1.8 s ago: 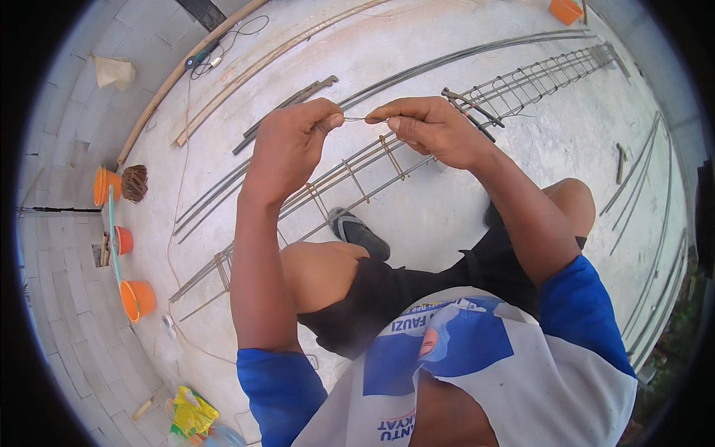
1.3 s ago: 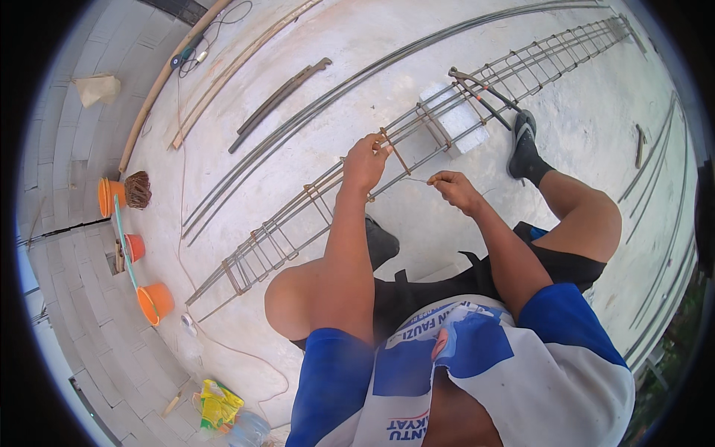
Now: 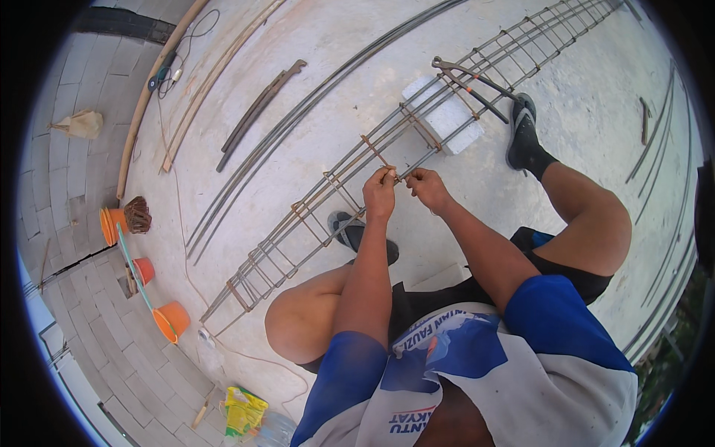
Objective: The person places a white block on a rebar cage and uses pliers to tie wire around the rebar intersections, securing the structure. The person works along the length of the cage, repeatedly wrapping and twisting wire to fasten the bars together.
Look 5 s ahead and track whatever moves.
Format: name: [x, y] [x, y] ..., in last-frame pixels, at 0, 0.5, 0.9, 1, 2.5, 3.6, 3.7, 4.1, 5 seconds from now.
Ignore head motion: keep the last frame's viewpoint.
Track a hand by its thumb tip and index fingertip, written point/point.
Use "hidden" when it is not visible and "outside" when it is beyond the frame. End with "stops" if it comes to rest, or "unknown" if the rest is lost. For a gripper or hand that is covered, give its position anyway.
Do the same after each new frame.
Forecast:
left hand: [394, 171]/[393, 168] [396, 168]/[394, 169] [401, 185]/[402, 178] [399, 191]/[401, 183] [390, 175]/[390, 175] [395, 170]/[393, 172] [397, 168]/[394, 171] [404, 169]/[402, 172] [406, 173]/[403, 179]
right hand: [406, 180]/[406, 181] [403, 181]/[401, 181] [408, 183]/[403, 182] [407, 181]/[405, 182] [403, 183]/[411, 185] [401, 179]/[409, 185] [402, 178]/[410, 186] [405, 181]/[412, 186] [411, 196]/[420, 200]

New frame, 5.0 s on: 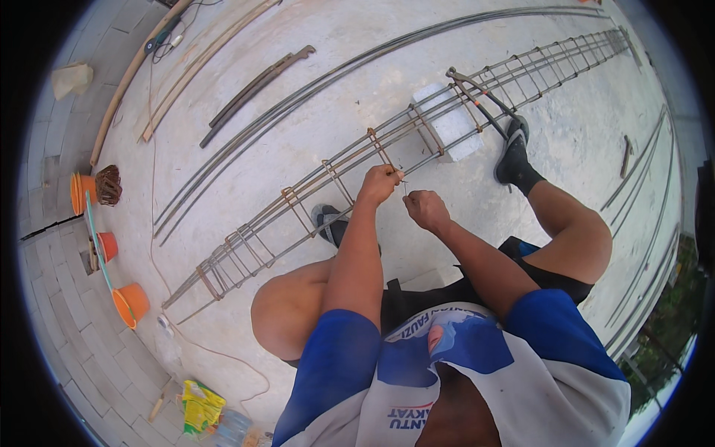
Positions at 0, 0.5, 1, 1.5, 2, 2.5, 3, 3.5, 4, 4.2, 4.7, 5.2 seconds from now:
black-handled tying pliers: [479, 98] [472, 92] [462, 137] [426, 213] [431, 213] [445, 194] [432, 194] [436, 209] [440, 202] [434, 187] [435, 179] [426, 216]
thin tie wire: [406, 190] [417, 208] [421, 207] [412, 200] [411, 201] [419, 204] [417, 202] [426, 193] [431, 189] [444, 196] [440, 189] [431, 196]
left hand: [401, 174]/[396, 180] [400, 173]/[399, 183] [398, 170]/[397, 182] [399, 165]/[398, 174] [399, 165]/[397, 175] [400, 164]/[399, 174] [400, 163]/[399, 173] [407, 171]/[406, 175] [408, 161]/[405, 164] [406, 164]/[403, 166] [400, 167]/[398, 176] [397, 170]/[393, 168]
right hand: [405, 197]/[412, 202] [480, 115]/[490, 94] [463, 155]/[465, 155] [426, 228]/[426, 220] [431, 228]/[430, 225] [464, 208]/[451, 178] [441, 206]/[443, 183] [441, 215]/[443, 212] [458, 219]/[462, 200] [465, 189]/[456, 169] [462, 177]/[465, 173] [428, 232]/[433, 237]

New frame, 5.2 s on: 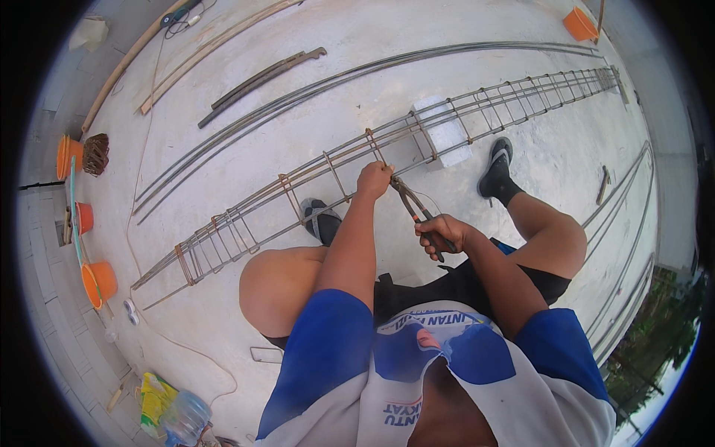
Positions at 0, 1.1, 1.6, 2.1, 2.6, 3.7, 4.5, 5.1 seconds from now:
black-handled tying pliers: [417, 211] [428, 204] [430, 215] [431, 206] [434, 210] [438, 206] [426, 216] [445, 151]
thin tie wire: [421, 196] [401, 185] [397, 189] hidden hidden hidden [406, 193] [383, 220]
left hand: [389, 171]/[384, 170] [424, 210]/[433, 200] [427, 216]/[430, 205] [431, 211]/[435, 193] [429, 213]/[438, 202] [436, 203]/[438, 192] [410, 193]/[408, 194] [357, 170]/[365, 168]
right hand: [415, 229]/[419, 234] [442, 227]/[449, 214] [430, 231]/[431, 236] [443, 229]/[447, 218] [436, 232]/[449, 209] [440, 224]/[446, 230] [438, 248]/[430, 243] [442, 183]/[443, 157]

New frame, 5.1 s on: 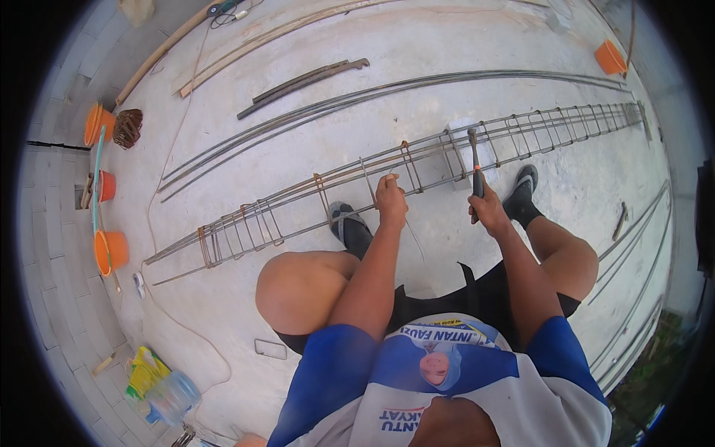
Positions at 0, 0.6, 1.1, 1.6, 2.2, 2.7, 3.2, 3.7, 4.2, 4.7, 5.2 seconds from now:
thin tie wire: [410, 229] [432, 168] [402, 166] [460, 197] [417, 139] [419, 135] [425, 137] [431, 156] [411, 154] [407, 141] [407, 143]
left hand: [392, 178]/[399, 177] [429, 151]/[432, 154] [378, 142]/[385, 148] [354, 181]/[350, 166] [355, 183]/[352, 175] [364, 176]/[360, 173] [361, 189]/[360, 179] [380, 148]/[378, 148] [405, 145]/[395, 156] [407, 132]/[407, 137] [405, 127]/[406, 133]
right hand: [471, 200]/[474, 177] [439, 170]/[437, 169] [414, 162]/[408, 166] [441, 161]/[440, 162] [426, 147]/[427, 149] [430, 143]/[433, 143] [432, 148]/[433, 152] [438, 166]/[438, 165] [419, 155]/[418, 156] [413, 154]/[419, 161] [409, 153]/[417, 161]

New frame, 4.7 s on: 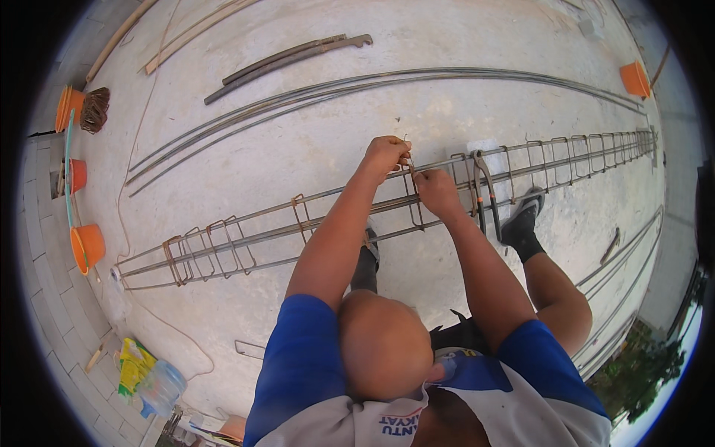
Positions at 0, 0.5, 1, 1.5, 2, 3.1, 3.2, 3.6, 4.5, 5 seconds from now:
thin tie wire: [409, 156] [410, 160] [409, 172] [408, 171] [404, 172] [404, 170] [405, 169] [405, 167] [394, 156] [403, 166]
left hand: [411, 145]/[409, 149] [410, 141]/[409, 146] [406, 179]/[407, 172] [404, 184]/[400, 180] [398, 182]/[391, 175] [400, 165]/[399, 171] [401, 163]/[401, 166] [399, 170]/[395, 157] [393, 174]/[390, 155] [401, 175]/[399, 159]
right hand: [415, 175]/[420, 182] [410, 172]/[418, 181] [413, 176]/[413, 178] [413, 174]/[417, 181] [412, 174]/[418, 180] [407, 177]/[416, 182] [408, 177]/[416, 181] [408, 178]/[416, 182] [400, 159]/[404, 156] [413, 169]/[410, 163]

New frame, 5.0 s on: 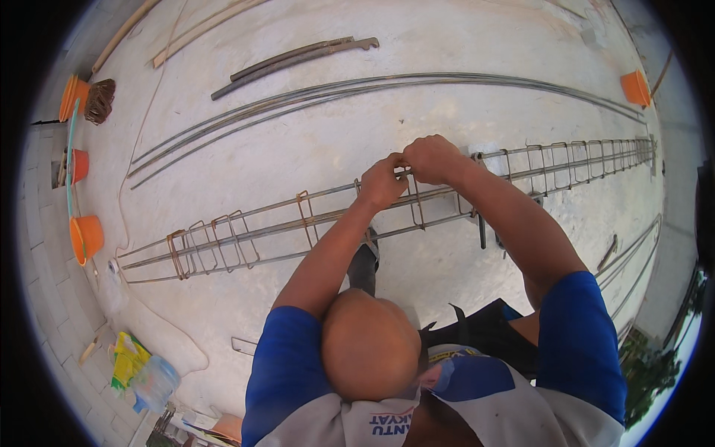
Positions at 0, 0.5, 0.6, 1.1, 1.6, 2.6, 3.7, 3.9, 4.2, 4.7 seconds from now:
black-handled tying pliers: [481, 221] [484, 191] [486, 193] [472, 146] [430, 134] [431, 142] [431, 145] [439, 143] [443, 140] [451, 145]
thin tie wire: [406, 167] [431, 151] [432, 152] [429, 158] [429, 162] [421, 162] [422, 166] hidden hidden hidden
left hand: [403, 175]/[401, 159] [411, 174]/[410, 167] [410, 174]/[409, 166] [413, 177]/[410, 167] [414, 180]/[410, 168] [414, 180]/[410, 168] [415, 181]/[412, 167] [435, 174]/[432, 142] [449, 158]/[442, 137] [462, 162]/[450, 132]
right hand: [414, 168]/[412, 163] [476, 222]/[498, 197] [480, 219]/[495, 202] [510, 153]/[485, 139] [462, 124]/[452, 124] [476, 137]/[453, 130] [465, 149]/[466, 137] [472, 153]/[477, 140] [471, 142]/[465, 127] [486, 151]/[484, 143]

